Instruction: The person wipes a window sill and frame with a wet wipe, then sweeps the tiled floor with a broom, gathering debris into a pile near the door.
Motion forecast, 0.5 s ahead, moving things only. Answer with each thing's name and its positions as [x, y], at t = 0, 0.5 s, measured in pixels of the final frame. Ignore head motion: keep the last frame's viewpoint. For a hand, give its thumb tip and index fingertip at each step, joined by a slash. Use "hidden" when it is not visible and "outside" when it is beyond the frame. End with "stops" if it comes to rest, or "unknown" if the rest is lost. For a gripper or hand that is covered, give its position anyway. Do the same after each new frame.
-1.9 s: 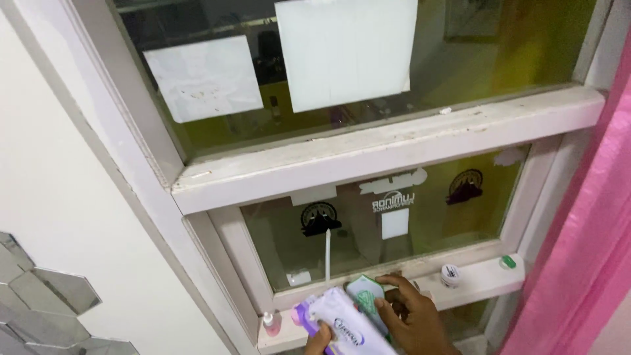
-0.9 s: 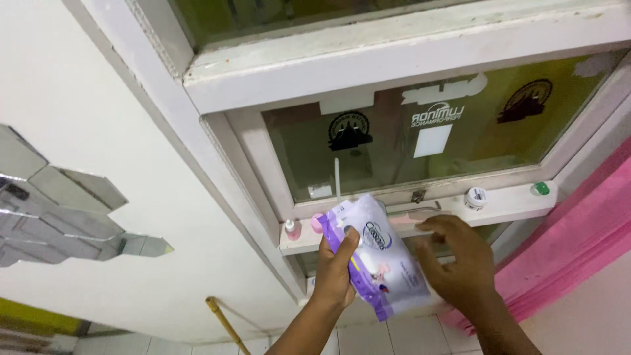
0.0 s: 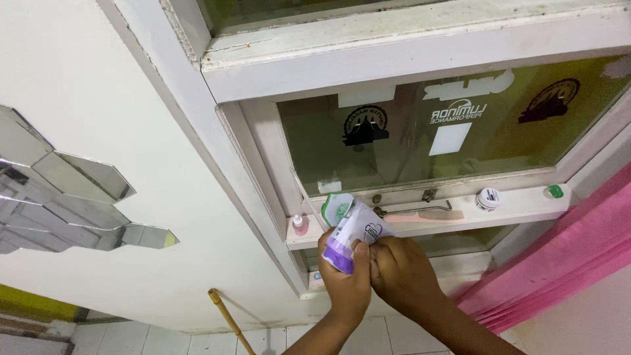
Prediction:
right hand: [370, 261]/[374, 253] [385, 276]/[386, 268]

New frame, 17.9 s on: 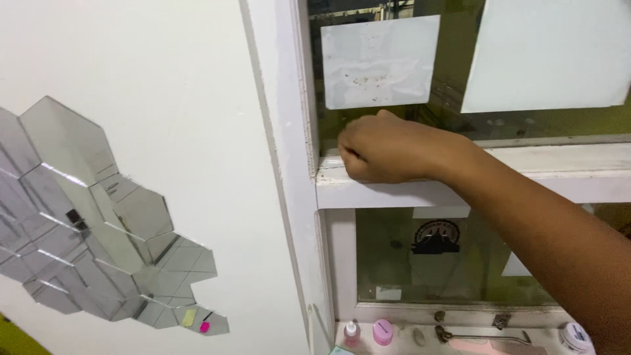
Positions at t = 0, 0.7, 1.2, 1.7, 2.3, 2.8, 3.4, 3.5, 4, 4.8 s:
right hand: [356, 160]/[372, 169] [481, 300]/[480, 291] [444, 288]/[445, 284] [435, 281]/[437, 281] [432, 286]/[433, 284] [449, 297]/[449, 293] [403, 300]/[403, 303] [403, 300]/[403, 302] [406, 303]/[407, 307] [447, 283]/[451, 283]

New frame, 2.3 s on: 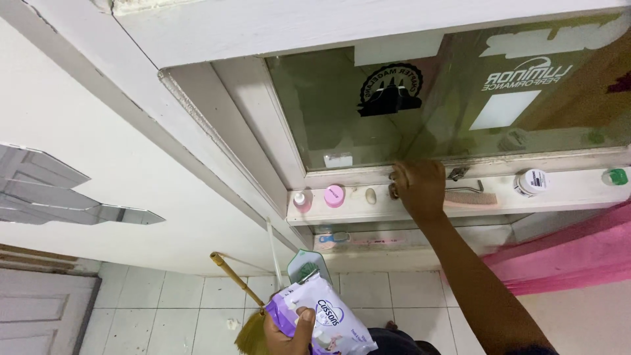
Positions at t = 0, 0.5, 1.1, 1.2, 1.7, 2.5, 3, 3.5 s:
purple and white Cussons wipes pack, bunched with a green packet and white stick: [321, 317] [321, 316] [318, 321] [319, 321] [331, 307] [337, 299] stops
left hand: [308, 311]/[299, 289] [308, 308]/[296, 289] [305, 315]/[292, 297] [307, 313]/[295, 295] [320, 295]/[313, 283] [327, 283]/[320, 272] stops
right hand: [395, 168]/[397, 166] [411, 179]/[413, 174] [363, 185]/[363, 188] [362, 185]/[362, 187] [367, 186]/[368, 190] [411, 164]/[416, 162] [406, 155]/[411, 157] [407, 156]/[412, 157]

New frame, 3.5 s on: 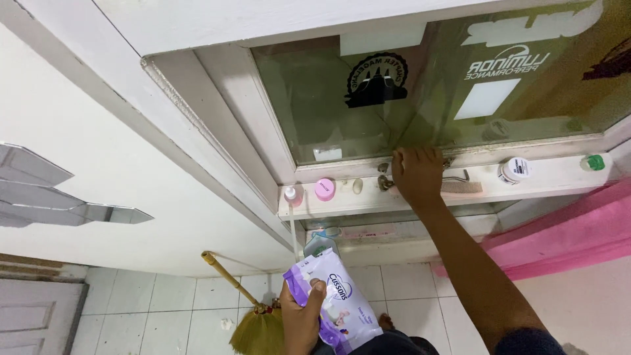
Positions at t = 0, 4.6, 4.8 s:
right hand: [396, 153]/[400, 154] [438, 152]/[438, 144] [423, 156]/[424, 148]

